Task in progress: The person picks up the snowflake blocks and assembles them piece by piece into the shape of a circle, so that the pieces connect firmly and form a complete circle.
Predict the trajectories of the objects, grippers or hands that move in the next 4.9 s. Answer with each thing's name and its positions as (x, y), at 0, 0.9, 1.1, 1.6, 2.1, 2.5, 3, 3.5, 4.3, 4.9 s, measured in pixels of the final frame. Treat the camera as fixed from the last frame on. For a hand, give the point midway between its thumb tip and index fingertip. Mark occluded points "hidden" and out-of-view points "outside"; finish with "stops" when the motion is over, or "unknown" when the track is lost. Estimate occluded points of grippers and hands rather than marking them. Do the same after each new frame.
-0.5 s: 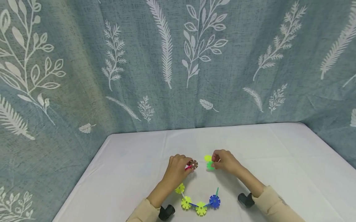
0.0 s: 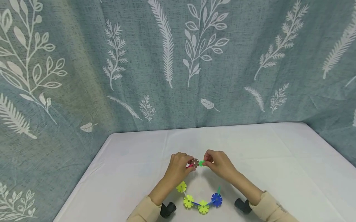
multicolored snowflake block chain: (189, 201) (196, 204) (195, 205) (195, 204) (194, 204) (195, 204) (195, 204) (201, 207) (209, 196) (211, 190)
green snowflake block: (201, 163) (198, 164) (197, 164) (194, 163) (193, 163) (193, 163) (194, 163) (196, 163) hidden hidden
yellow snowflake block: hidden hidden hidden (210, 158) (210, 157) (203, 161) (200, 161) (199, 162) (191, 158) (192, 159)
right hand: (196, 162) (193, 163) (198, 156) (203, 157) (203, 156) (196, 157) (193, 157) (193, 158) (204, 162) (195, 158)

